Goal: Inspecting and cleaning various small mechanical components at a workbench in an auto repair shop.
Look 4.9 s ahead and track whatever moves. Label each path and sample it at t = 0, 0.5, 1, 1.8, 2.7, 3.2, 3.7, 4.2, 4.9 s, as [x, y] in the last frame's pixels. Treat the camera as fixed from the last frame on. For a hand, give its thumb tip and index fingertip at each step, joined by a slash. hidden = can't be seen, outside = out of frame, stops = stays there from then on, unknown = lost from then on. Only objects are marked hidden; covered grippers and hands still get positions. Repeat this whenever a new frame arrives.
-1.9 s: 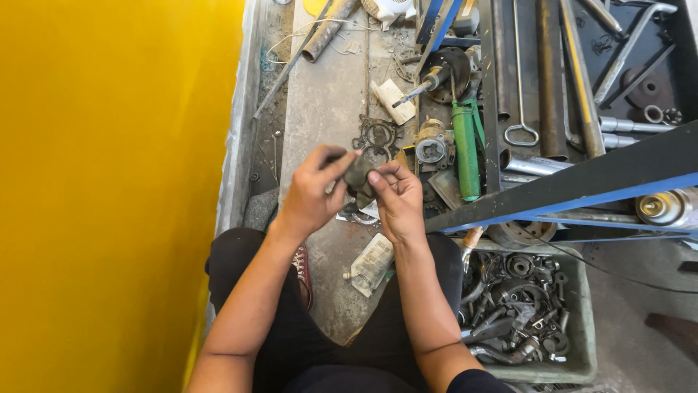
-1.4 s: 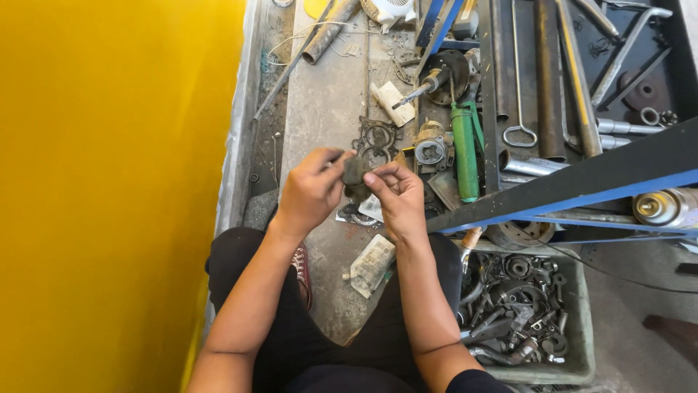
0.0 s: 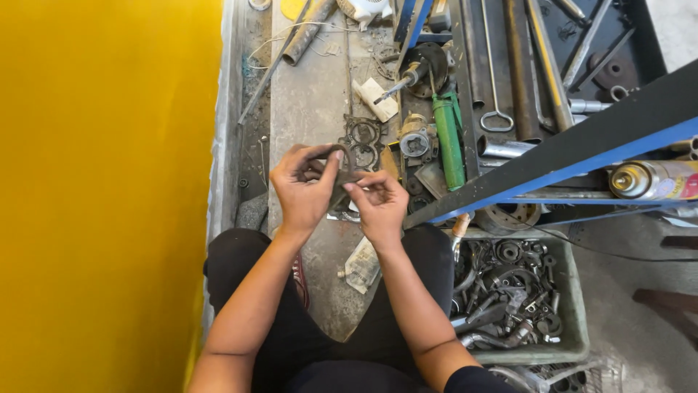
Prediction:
olive-grey piece of abrasive cloth: [340, 192] [376, 178] [370, 170] [383, 166] [529, 186] [546, 180] [515, 209] [508, 204] [520, 219]
rusty flat metal ring: [341, 162] [366, 161] [369, 151] [385, 155] [537, 175] [555, 173] [520, 203] [508, 199] [495, 195]
left hand: [338, 154]/[332, 148] [355, 175]/[356, 167] [361, 168]/[362, 157] [367, 159]/[370, 147] [525, 183]/[534, 163] [538, 175]/[548, 164] [512, 207]/[515, 200] [500, 209]/[501, 202] [500, 202]/[498, 199]
right hand: [350, 187]/[361, 185] [389, 169]/[395, 171] [377, 169]/[388, 172] [393, 165]/[405, 165] [539, 188]/[550, 194] [553, 183]/[557, 191] [523, 209]/[523, 211] [508, 206]/[519, 203] [525, 208]/[523, 210]

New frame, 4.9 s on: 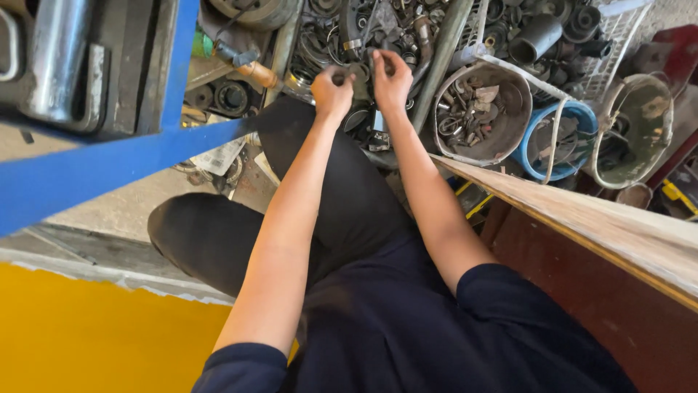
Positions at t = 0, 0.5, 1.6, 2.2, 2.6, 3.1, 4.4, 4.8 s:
olive-grey piece of abrasive cloth: [388, 68] [408, 26] outside [114, 173] [70, 295] [113, 288] [106, 355] [113, 343]
rusty flat metal ring: [340, 76] [334, 48] [321, 20] [127, 231] [83, 353] [85, 383] [77, 357] [66, 378]
slim steel engine valve: hidden hidden outside [168, 181] [117, 310] [132, 327] [85, 346] [89, 351]
left hand: [353, 76]/[349, 73] [348, 44]/[340, 38] [338, 7]/[337, 1] [133, 209]/[130, 183] [83, 341]/[71, 313] [67, 383]/[65, 347] [69, 349]/[69, 327] [81, 374]/[76, 344]
right hand: [376, 51]/[379, 51] [399, 13]/[403, 12] outside [164, 195]/[154, 182] [132, 312]/[114, 306] [167, 292]/[143, 287] [95, 345]/[127, 354] [104, 341]/[143, 350]

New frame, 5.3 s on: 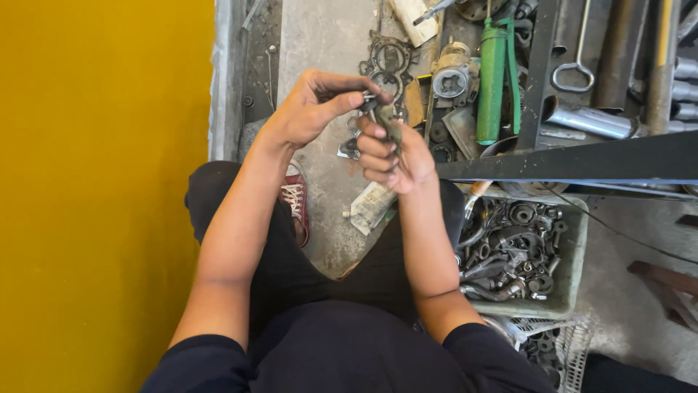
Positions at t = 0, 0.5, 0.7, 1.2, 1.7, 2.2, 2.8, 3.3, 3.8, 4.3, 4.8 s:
olive-grey piece of abrasive cloth: [387, 120] [370, 120] [386, 128] [387, 124] [323, 191] [420, 86] [416, 76] [411, 77] [417, 74] [428, 84] [456, 77]
rusty flat metal ring: [344, 93] [341, 81] [344, 82] [338, 72] [330, 57] [342, 61] [374, 94] hidden hidden hidden hidden
slim steel engine valve: [372, 109] [368, 104] [371, 112] [372, 96] [361, 94] [372, 95] [392, 86] [401, 84] [411, 82] [415, 95] [413, 60]
left hand: [363, 102]/[378, 93] [363, 80]/[371, 74] [362, 85]/[375, 76] [365, 69]/[371, 61] [344, 45]/[352, 39] [363, 50]/[363, 50] [400, 99]/[408, 59] [398, 99]/[387, 129] [402, 89]/[398, 101] [401, 95]/[384, 122] [400, 70]/[399, 74]
right hand: [386, 113]/[386, 133] [377, 127]/[372, 142] [389, 126]/[387, 141] [394, 141]/[385, 142] [343, 177]/[333, 155] [430, 92]/[435, 71] [410, 79]/[420, 64] [416, 97]/[429, 73] [421, 81]/[432, 63] [439, 98]/[442, 66] [469, 70]/[485, 62]

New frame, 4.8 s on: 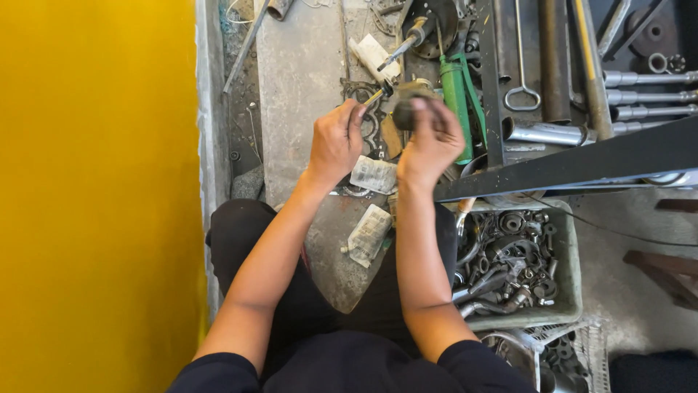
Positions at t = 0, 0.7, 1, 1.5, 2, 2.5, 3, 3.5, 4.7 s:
olive-grey piece of abrasive cloth: [410, 111] [407, 114] [407, 109] [457, 159] [645, 221] [566, 231] [529, 233] [528, 207] [576, 191]
rusty flat metal ring: hidden hidden hidden [379, 140] [572, 182] hidden hidden hidden [418, 132]
slim steel engine valve: [372, 99] [390, 124] [387, 121] [429, 149] [619, 204] [544, 207] [509, 214] [515, 210] hidden
left hand: [362, 108]/[361, 111] [375, 126]/[366, 153] [377, 127]/[367, 126] [405, 144]/[409, 129] [595, 192]/[602, 182] [529, 194]/[532, 193] [490, 208]/[486, 204] [499, 225]/[496, 223] [429, 140]/[432, 123]
right hand: [420, 105]/[433, 98] [416, 118]/[422, 106] [414, 120]/[420, 107] [461, 173]/[474, 163] [645, 230]/[659, 231] [566, 226]/[569, 224] [527, 226]/[530, 226] [526, 202]/[530, 201] [621, 180]/[603, 176]

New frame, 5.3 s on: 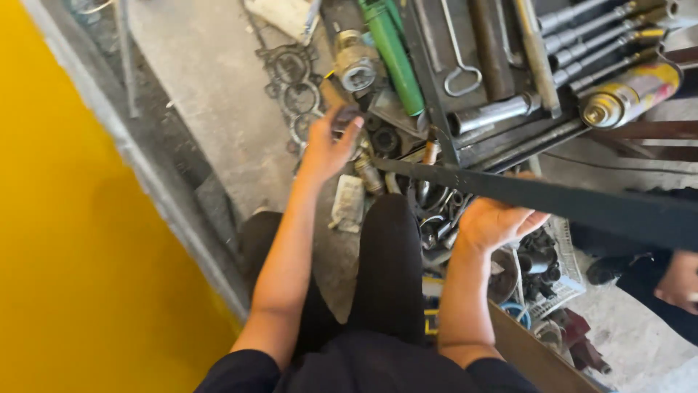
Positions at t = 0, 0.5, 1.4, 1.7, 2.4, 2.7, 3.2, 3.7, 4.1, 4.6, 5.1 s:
olive-grey piece of abrasive cloth: hidden hidden [439, 79] [410, 4] outside outside outside outside outside outside outside
rusty flat metal ring: [346, 119] [347, 154] [299, 91] outside outside outside hidden hidden hidden outside outside
left hand: [359, 121]/[355, 108] [356, 151]/[354, 149] [310, 87]/[314, 78] outside outside outside outside outside outside outside outside
right hand: [538, 198]/[549, 188] [485, 130]/[491, 125] [464, 71]/[453, 72] [436, 6]/[428, 7] outside outside outside outside outside outside outside

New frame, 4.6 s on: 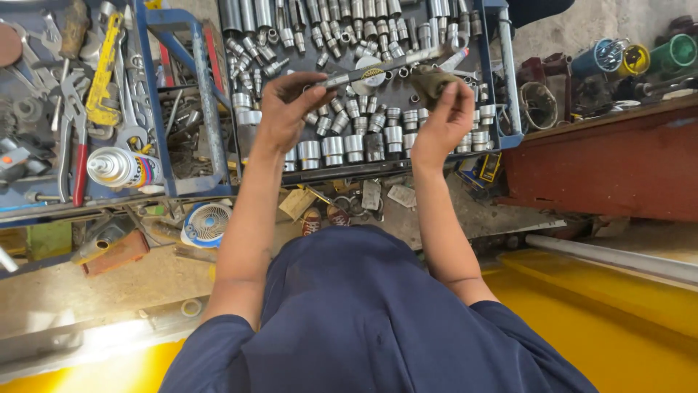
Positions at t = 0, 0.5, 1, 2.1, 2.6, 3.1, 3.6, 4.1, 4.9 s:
olive-grey piece of abrasive cloth: [434, 84] [390, 102] [367, 122] [369, 89] [364, 75] [345, 129] [345, 137] [335, 126] [349, 145]
rusty flat metal ring: [292, 93] [358, 149] hidden hidden hidden hidden hidden hidden hidden
long steel wrench with yellow lettering: [376, 70] [399, 75] [383, 78] [372, 118] [366, 118] [372, 92] [345, 81] [335, 60] [357, 74]
left hand: [324, 91]/[324, 78] [379, 164]/[381, 150] [362, 145]/[372, 152] [362, 172]/[367, 179] [363, 174]/[369, 179] [318, 126]/[323, 155] [349, 25]/[358, 19] outside [366, 47]/[381, 43]
right hand: [449, 88]/[445, 80] [401, 101]/[409, 86] [371, 129]/[381, 111] [378, 94]/[370, 89] [376, 79]/[366, 70] [359, 129]/[349, 125] [346, 136]/[336, 129] [345, 128]/[331, 128] [342, 142]/[335, 148]

